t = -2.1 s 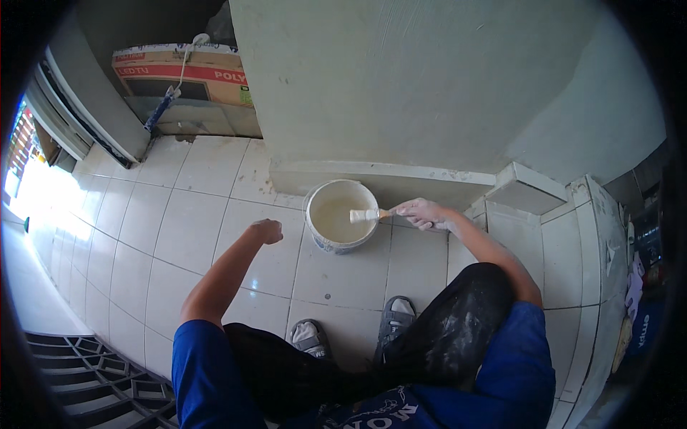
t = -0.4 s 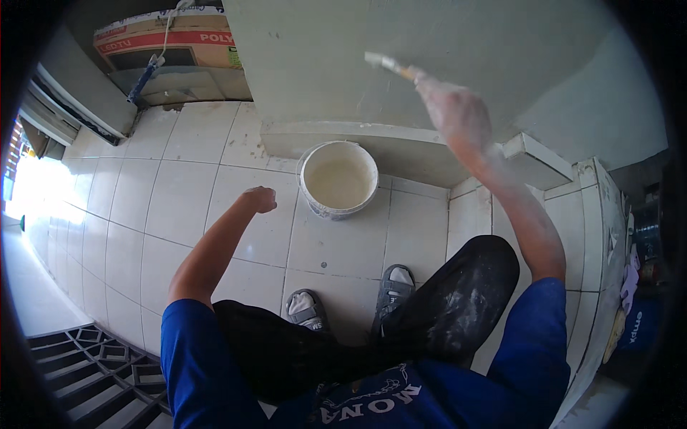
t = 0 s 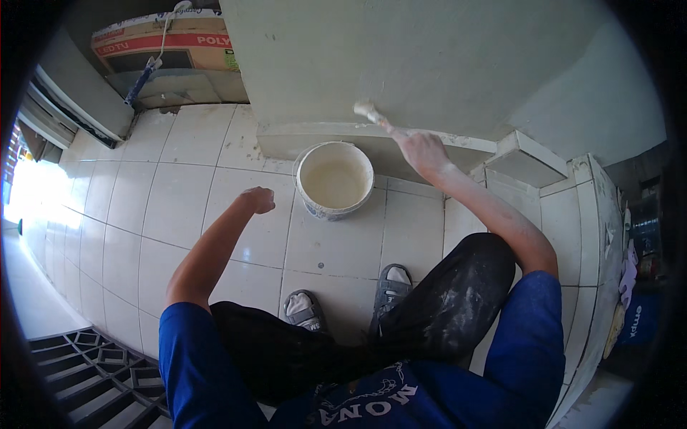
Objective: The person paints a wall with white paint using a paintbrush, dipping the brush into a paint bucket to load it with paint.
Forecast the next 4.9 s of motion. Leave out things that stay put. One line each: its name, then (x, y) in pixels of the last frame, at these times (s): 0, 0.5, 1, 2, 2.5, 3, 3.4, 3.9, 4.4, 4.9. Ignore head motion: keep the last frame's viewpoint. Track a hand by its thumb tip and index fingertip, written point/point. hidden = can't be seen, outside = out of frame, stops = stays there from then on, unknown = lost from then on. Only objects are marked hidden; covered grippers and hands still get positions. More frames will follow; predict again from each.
paintbrush with red-tipped handle: (381, 121) (390, 120) (410, 68) (386, 111) hidden hidden hidden outside outside (349, 179)
left hand: (271, 205)/(266, 204) (266, 207)/(263, 204) (263, 205)/(259, 204) (270, 198)/(266, 196) (259, 199)/(254, 201) (260, 196)/(255, 201) (263, 198)/(257, 203) (267, 196)/(261, 202) (265, 202)/(261, 204) (304, 187)/(290, 181)
right hand: (410, 137)/(388, 117) (409, 130)/(399, 118) (434, 104)/(426, 82) (409, 112)/(389, 93) outside unknown

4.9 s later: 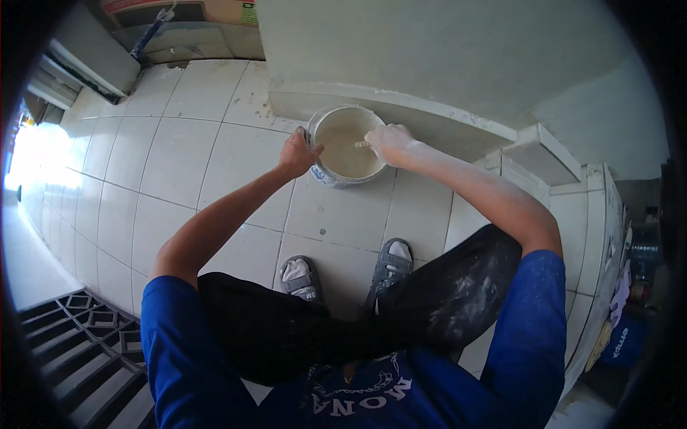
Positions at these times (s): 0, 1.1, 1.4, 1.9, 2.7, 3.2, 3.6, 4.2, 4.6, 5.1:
paintbrush with red-tipped handle: (365, 144) (360, 160) (359, 164) (357, 159) (352, 148) (367, 117) (372, 117) (374, 124) stops
white plastic paint bucket: (347, 146) (370, 164) (372, 166) (370, 163) (347, 151) (334, 146) (333, 143) stops
left hand: (317, 147)/(303, 139) (336, 158)/(329, 139) (341, 159)/(333, 140) (338, 158)/(329, 141) (317, 145)/(306, 139) (299, 138)/(291, 135) (297, 137)/(289, 134) (296, 133)/(284, 123) stops
right hand: (378, 147)/(374, 145) (371, 184)/(369, 183) (371, 177)/(368, 176) (373, 179)/(369, 176) (359, 140)/(363, 148) (395, 100)/(388, 110) (398, 101)/(391, 111) (396, 105)/(391, 116) (393, 107)/(390, 116) (394, 102)/(385, 115)

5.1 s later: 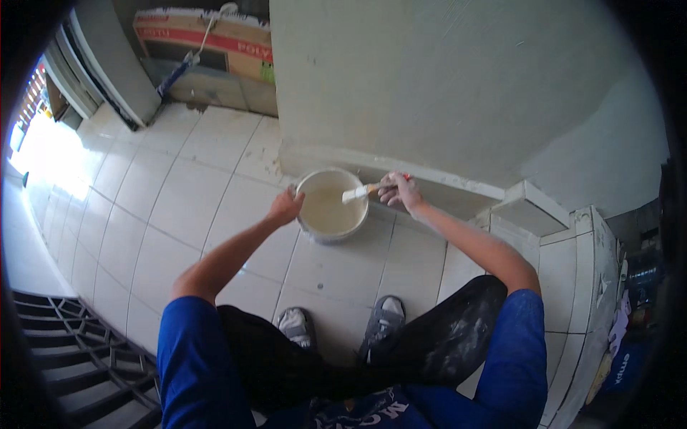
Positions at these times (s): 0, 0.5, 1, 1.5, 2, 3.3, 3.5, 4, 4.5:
paintbrush with red-tipped handle: (370, 189) (395, 135) (423, 88) (375, 155) (425, 84) outside (425, 53) (455, 8) (386, 119)
left hand: (302, 193)/(290, 185) (302, 192)/(296, 191) (303, 193)/(296, 193) (303, 192)/(296, 192) (303, 192)/(296, 193) (302, 193)/(296, 193) (302, 192)/(296, 193) (301, 193)/(295, 193) (289, 208)/(286, 198)
right hand: (392, 169)/(383, 181) (414, 127)/(408, 133) (419, 122)/(427, 101) (376, 167)/(378, 156) (421, 106)/(427, 87) (464, 21)/(471, 6) (432, 94)/(430, 83) (454, 20)/(452, 11) (377, 118)/(383, 111)

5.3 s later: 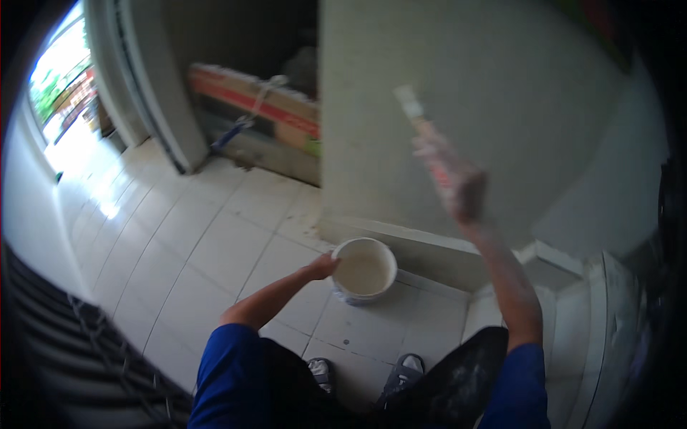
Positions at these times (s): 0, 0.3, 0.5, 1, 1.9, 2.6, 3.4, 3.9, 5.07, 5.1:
paintbrush with red-tipped handle: (423, 129) (413, 152) (406, 168) (379, 283) (382, 287) (379, 293) (380, 289) (382, 283) hidden hidden
white plastic paint bucket: (363, 270) (359, 272) (354, 273) (377, 278) (383, 287) stops
left hand: (343, 259)/(343, 258) (335, 264)/(329, 258) (339, 264)/(337, 260) (354, 268)/(345, 260) (362, 277)/(354, 265) (362, 277)/(354, 265) unknown
right hand: (438, 159)/(430, 145) (422, 187)/(418, 173) (423, 192)/(423, 179) (378, 287)/(377, 283) (381, 292)/(381, 287) (381, 297)/(380, 295) (388, 296)/(386, 294) (393, 292)/(392, 291) (389, 289)/(385, 287) (390, 289)/(386, 287)

